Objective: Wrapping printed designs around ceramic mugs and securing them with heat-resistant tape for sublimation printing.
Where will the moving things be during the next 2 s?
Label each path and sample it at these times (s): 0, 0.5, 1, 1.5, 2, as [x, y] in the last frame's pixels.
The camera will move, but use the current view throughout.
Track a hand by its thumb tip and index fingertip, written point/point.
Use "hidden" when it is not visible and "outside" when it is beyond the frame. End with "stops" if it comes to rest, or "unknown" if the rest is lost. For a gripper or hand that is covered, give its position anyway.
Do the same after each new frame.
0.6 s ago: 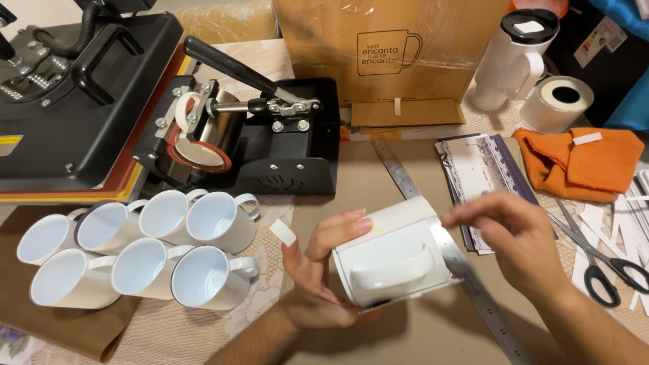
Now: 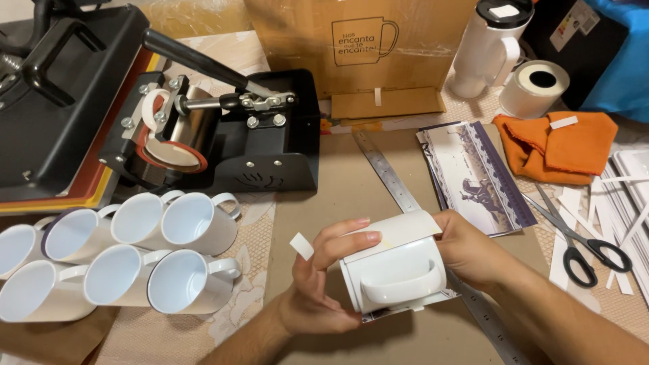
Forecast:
white ceramic mug: [396, 274] [396, 274] [378, 270] [386, 267] [388, 264]
printed transfer paper wrap: [399, 231] [400, 231] [382, 223] [385, 227] [387, 226]
small white tape strip: [302, 246] [306, 245] [281, 242] [297, 246] [305, 227]
left hand: [382, 312]/[304, 252] [383, 310]/[303, 252] [376, 306]/[282, 249] [382, 300]/[299, 256] [387, 297]/[304, 238]
right hand: [403, 259]/[389, 248] [406, 242]/[391, 224] [422, 318]/[417, 209] [407, 290]/[398, 217] [399, 294]/[395, 216]

